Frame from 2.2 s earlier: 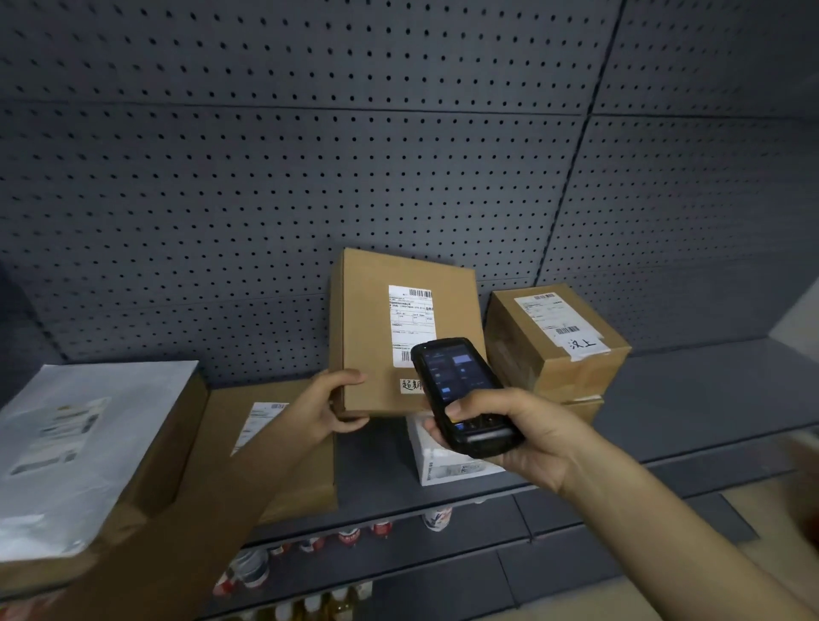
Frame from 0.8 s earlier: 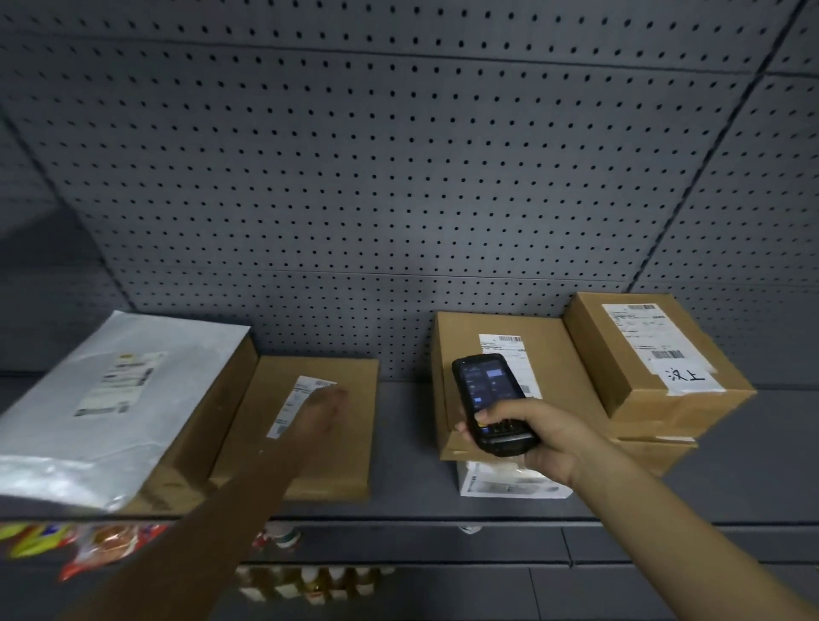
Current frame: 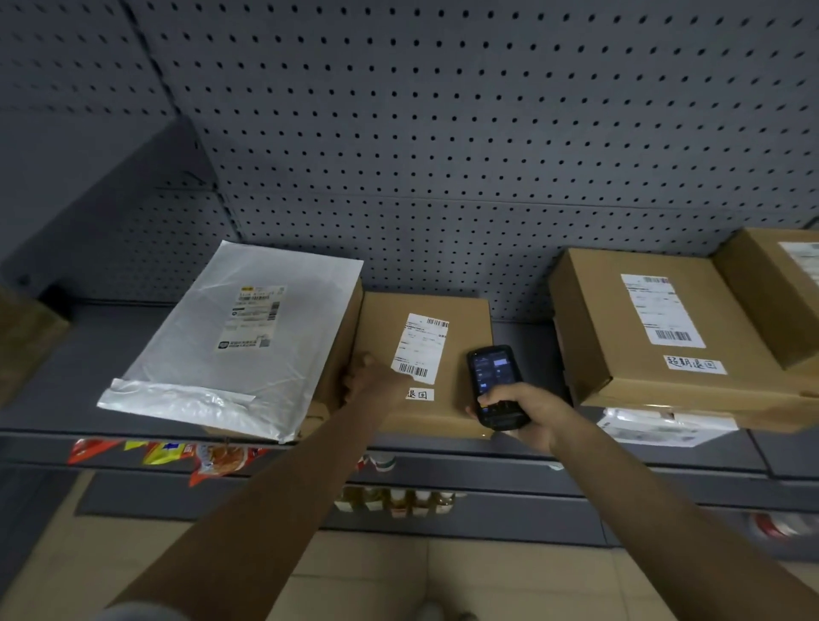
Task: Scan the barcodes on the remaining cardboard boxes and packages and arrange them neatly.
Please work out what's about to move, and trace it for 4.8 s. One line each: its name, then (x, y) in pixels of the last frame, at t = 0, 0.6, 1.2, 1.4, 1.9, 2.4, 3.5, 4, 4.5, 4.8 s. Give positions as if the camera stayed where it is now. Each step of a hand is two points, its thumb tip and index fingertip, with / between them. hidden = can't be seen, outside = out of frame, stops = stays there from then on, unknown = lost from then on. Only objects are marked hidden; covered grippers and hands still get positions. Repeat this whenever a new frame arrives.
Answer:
black handheld barcode scanner: (498, 387) (548, 417) (569, 435) (579, 406) (614, 363) (607, 361) (601, 360) (606, 369) (603, 367) (616, 355)
plain cardboard box with label: (422, 361) (448, 389) (456, 386) (462, 334) (474, 202) (481, 195) (467, 204) (464, 206) (465, 208) (486, 192)
left hand: (415, 379)/(364, 356) (429, 413)/(376, 408) (426, 443)/(411, 420) (435, 413)/(423, 381) (448, 325)/(401, 260) (450, 319)/(406, 251) (434, 324)/(394, 252) (433, 329)/(392, 252) (434, 324)/(392, 251) (459, 307)/(427, 249)
right hand: (478, 405)/(475, 392) (536, 449)/(526, 423) (563, 472)/(545, 436) (564, 441)/(548, 411) (614, 404)/(534, 345) (602, 406)/(528, 355) (594, 408)/(522, 359) (591, 413)/(525, 371) (584, 408)/(528, 370) (599, 409)/(539, 356)

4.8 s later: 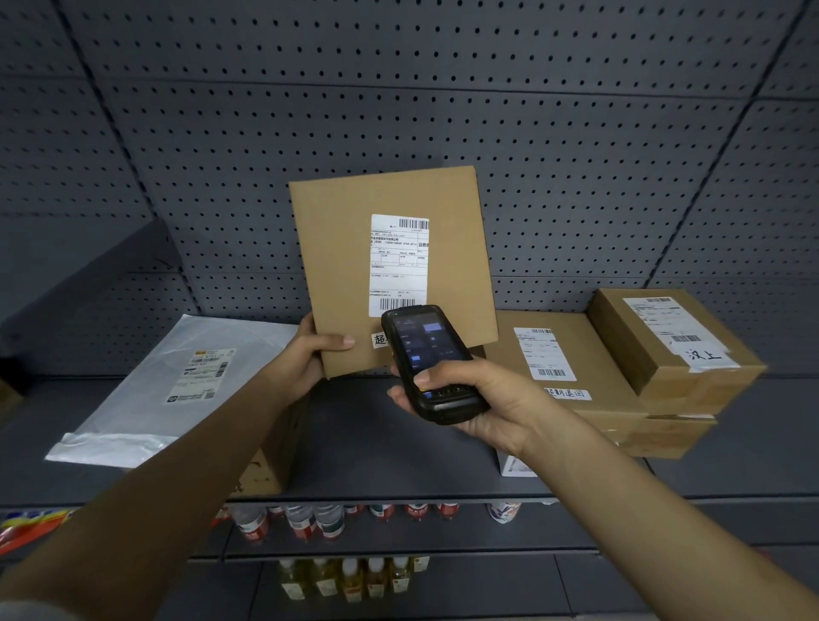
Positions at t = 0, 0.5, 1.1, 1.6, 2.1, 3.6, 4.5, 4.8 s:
black handheld barcode scanner: (434, 362) (543, 368) (618, 389) (604, 393) (548, 385) (222, 409) (208, 434) (207, 496)
plain cardboard box with label: (395, 268) (524, 298) (548, 336) (555, 337) (570, 334) stops
white padded mailer: (186, 387) hidden hidden hidden hidden (166, 391) (170, 382) (208, 377)
left hand: (358, 348)/(344, 309) (488, 335)/(479, 331) (532, 348)/(521, 359) (539, 348)/(516, 372) (480, 341)/(464, 371) (160, 389)/(181, 386) (157, 401)/(160, 377) (192, 414)/(194, 388)
right hand: (412, 393)/(395, 371) (520, 400)/(511, 364) (591, 409)/(587, 381) (578, 414)/(570, 382) (526, 408)/(513, 381) (200, 424)/(202, 410) (182, 453)/(185, 434) (170, 524)/(176, 502)

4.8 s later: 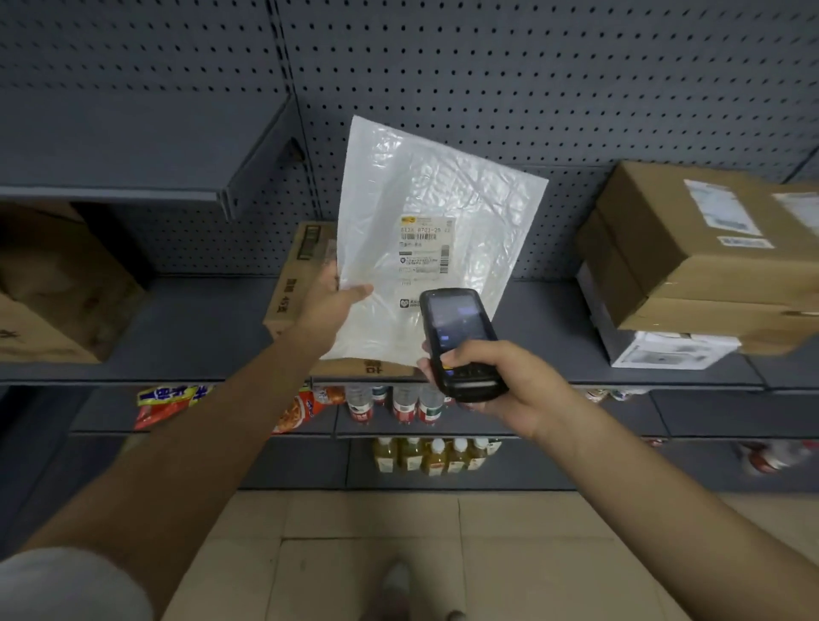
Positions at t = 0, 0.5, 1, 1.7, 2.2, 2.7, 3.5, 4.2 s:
black handheld barcode scanner: (462, 343) (571, 375) (591, 361) (622, 376) (773, 346) outside (730, 207) (413, 276)
white padded mailer: (429, 243) (501, 273) (520, 266) (510, 285) (634, 198) (704, 200) (730, 220) (730, 220)
cardboard carton with black print: (307, 294) (307, 294) (307, 294) (307, 294) (307, 294) (307, 294) (307, 294) (357, 306)
left hand: (373, 290)/(366, 268) (437, 331)/(435, 312) (451, 321)/(451, 303) (468, 312)/(453, 300) (583, 214)/(566, 205) (677, 205)/(660, 207) (558, 203)/(565, 210) (305, 280)/(277, 270)
right hand: (440, 364)/(425, 351) (551, 414)/(512, 367) (570, 399)/(534, 352) (603, 411)/(565, 365) (760, 373)/(695, 337) (791, 247)/(763, 227) (711, 219)/(681, 201) (392, 289)/(390, 277)

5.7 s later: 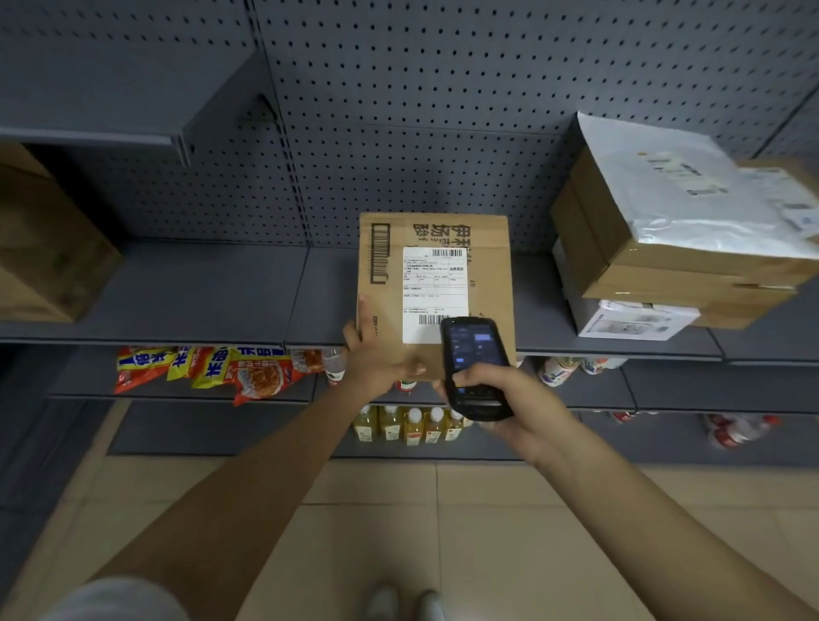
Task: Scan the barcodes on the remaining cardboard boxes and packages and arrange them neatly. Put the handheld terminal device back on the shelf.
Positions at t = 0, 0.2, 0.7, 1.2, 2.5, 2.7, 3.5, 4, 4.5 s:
black handheld barcode scanner: (476, 366) (456, 377) (456, 388) (455, 386) (544, 299) (569, 294) (582, 285) (597, 304) (784, 394)
cardboard carton with black print: (435, 292) (435, 296) (434, 300) (434, 300) (481, 257) (507, 250) (521, 241) (525, 235) (531, 240)
left hand: (429, 370)/(359, 297) (419, 366)/(359, 302) (420, 377)/(357, 306) (422, 374)/(358, 306) (471, 286)/(420, 246) (497, 279)/(447, 240) (516, 273)/(463, 234) (531, 285)/(526, 251) (699, 352)/(704, 326)
right hand: (455, 384)/(443, 362) (435, 395)/(419, 382) (431, 406)/(419, 390) (431, 405)/(417, 385) (521, 320)/(540, 293) (544, 310)/(565, 288) (556, 302)/(579, 279) (574, 310)/(581, 297) (776, 381)/(759, 378)

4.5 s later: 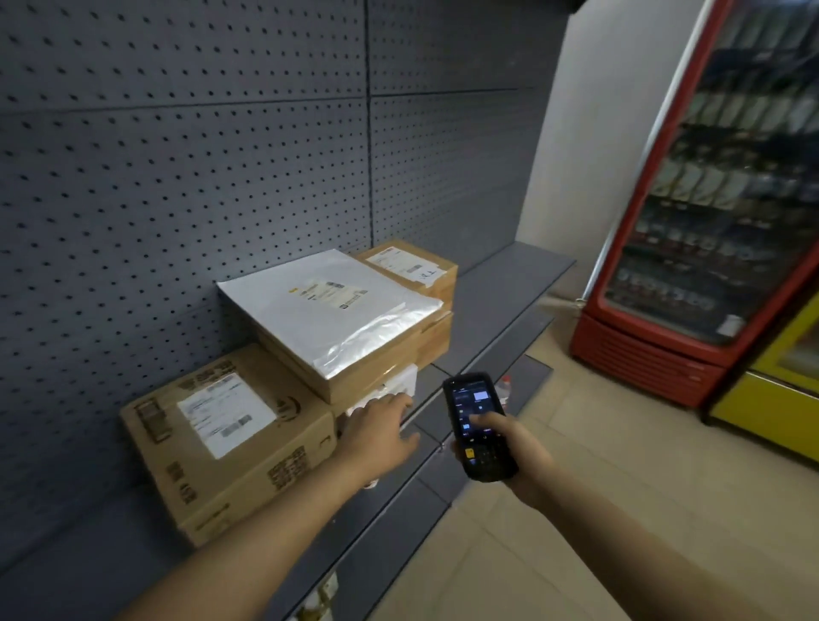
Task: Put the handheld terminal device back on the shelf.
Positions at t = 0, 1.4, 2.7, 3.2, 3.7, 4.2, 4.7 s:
black handheld barcode scanner: (480, 426) (636, 273) (589, 222) (561, 242) (546, 254) stops
left hand: (422, 431)/(413, 404) (574, 277)/(568, 267) (561, 223)/(558, 224) (550, 241)/(539, 243) (542, 250)/(530, 252) stops
right hand: (469, 425)/(463, 421) (645, 259)/(631, 266) (596, 216)/(588, 221) (563, 234)/(558, 243) (549, 244)/(544, 255) stops

